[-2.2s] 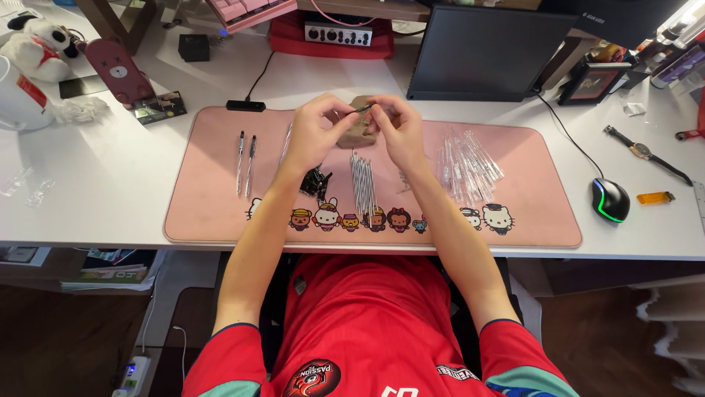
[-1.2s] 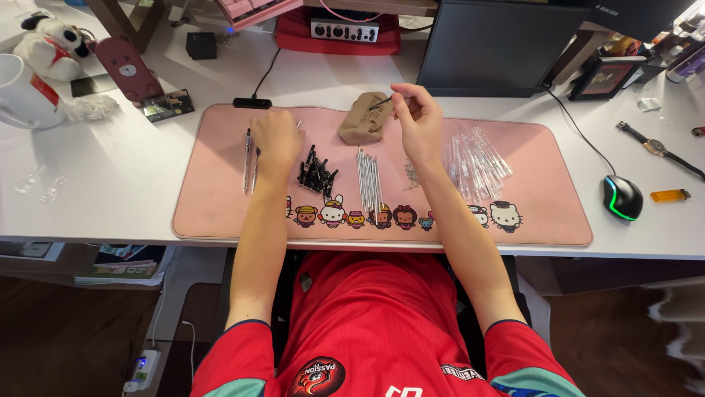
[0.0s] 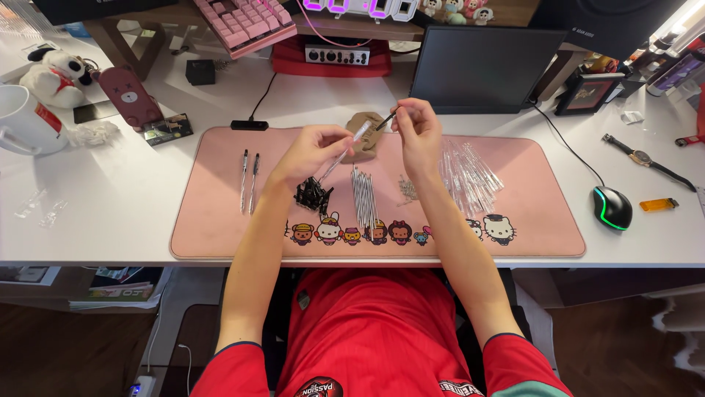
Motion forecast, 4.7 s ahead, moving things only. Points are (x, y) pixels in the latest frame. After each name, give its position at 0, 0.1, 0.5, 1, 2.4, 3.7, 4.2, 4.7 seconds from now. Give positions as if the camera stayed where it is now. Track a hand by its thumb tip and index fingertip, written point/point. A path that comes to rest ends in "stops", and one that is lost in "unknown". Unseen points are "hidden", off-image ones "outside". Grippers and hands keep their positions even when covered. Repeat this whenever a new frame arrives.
black pen tip piece: (387, 120) (387, 120) (386, 122) (384, 126) (373, 133) (382, 116) stops
clear pen barrel: (343, 153) (346, 153) (349, 156) (352, 153) (348, 157) (365, 145) stops
left hand: (352, 142)/(357, 138) (354, 144)/(360, 141) (358, 149)/(363, 144) (358, 150)/(363, 146) (359, 147)/(363, 144) (366, 150)/(370, 151) stops
right hand: (400, 109)/(399, 103) (402, 109)/(400, 103) (403, 108)/(402, 106) (393, 114)/(395, 111) (379, 122)/(380, 121) (376, 126)/(387, 103) (369, 131)/(384, 99) (370, 130)/(382, 102)

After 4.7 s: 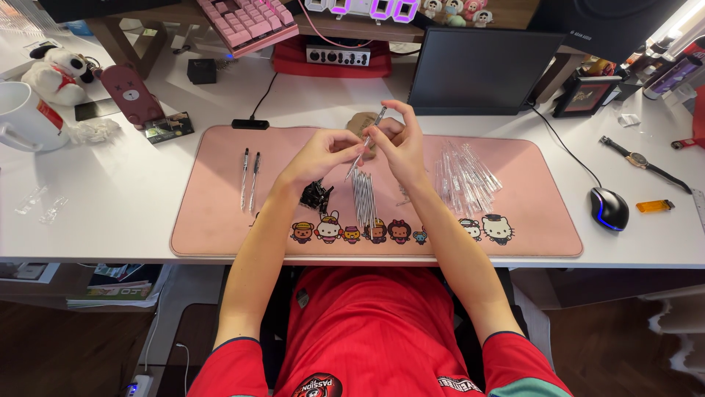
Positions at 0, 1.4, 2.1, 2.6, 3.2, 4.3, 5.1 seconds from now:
black pen tip piece: (380, 116) (406, 110) (370, 129) (341, 153) (351, 114) (377, 121) (383, 120)
clear pen barrel: (366, 144) (372, 115) (343, 125) (351, 138) (377, 112) (358, 145) (371, 145)
left hand: (369, 148)/(373, 148) (313, 100)/(354, 118) (351, 125)/(359, 118) (351, 131)/(370, 121) (327, 111)/(349, 111) (360, 133)/(369, 132) (367, 150)/(374, 142)
right hand: (370, 130)/(383, 102) (401, 109)/(398, 109) (368, 130)/(371, 128) (386, 118)/(371, 123) (401, 109)/(393, 112) (373, 125)/(364, 119) (386, 116)/(386, 106)

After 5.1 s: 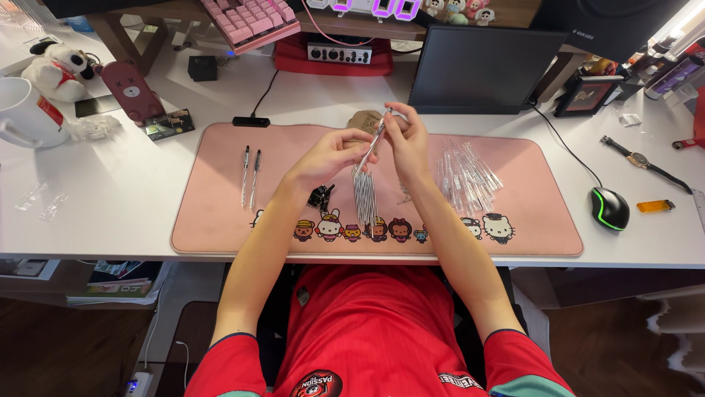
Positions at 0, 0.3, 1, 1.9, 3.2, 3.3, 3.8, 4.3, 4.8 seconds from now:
black pen tip piece: (384, 119) (385, 113) (387, 110) (385, 112) (412, 114) (412, 114) (411, 117) (365, 144) (331, 170)
clear pen barrel: (372, 143) (371, 139) (371, 134) (369, 136) (382, 117) (381, 118) (380, 117) (347, 123) (352, 152)
left hand: (368, 149)/(376, 141) (367, 144)/(372, 135) (366, 142)/(370, 135) (365, 140)/(371, 135) (296, 98)/(361, 116) (296, 97)/(360, 116) (311, 99)/(359, 113) (339, 111)/(348, 109) (359, 130)/(367, 141)
right hand: (388, 115)/(388, 105) (378, 121)/(370, 125) (379, 120)/(370, 127) (384, 120)/(389, 98) (401, 108)/(390, 112) (401, 108)/(389, 112) (397, 112)/(386, 113) (390, 121)/(364, 112) (378, 123)/(369, 124)

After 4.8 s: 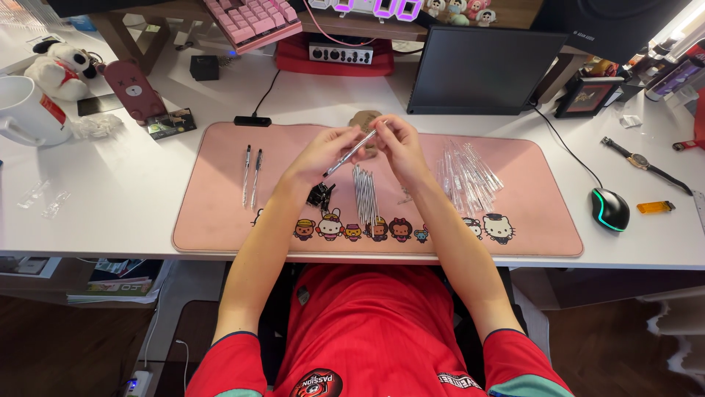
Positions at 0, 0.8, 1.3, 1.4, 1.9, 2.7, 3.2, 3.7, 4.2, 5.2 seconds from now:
black pen tip piece: (332, 170) (323, 88) (386, 117) (393, 114) (405, 120) (342, 146) (346, 105) (338, 108) (330, 112) (286, 100)
clear pen barrel: (352, 151) (343, 110) (364, 138) (368, 130) (371, 110) (367, 131) (375, 108) (366, 112) (362, 117) (284, 124)
left hand: (360, 130)/(367, 140) (339, 112)/(343, 107) (360, 132)/(369, 138) (353, 125)/(365, 133) (319, 98)/(346, 104) (353, 124)/(366, 130) (316, 97)/(347, 103) (322, 100)/(360, 103) (333, 106)/(358, 106) (290, 113)/(297, 126)
right hand: (379, 123)/(370, 124) (367, 132)/(368, 126) (380, 119)/(369, 117) (385, 117)/(375, 116) (395, 112)/(391, 112) (386, 118)/(379, 116) (401, 110)/(396, 109) (392, 115)/(387, 114) (384, 120)/(380, 117) (363, 190)/(354, 166)

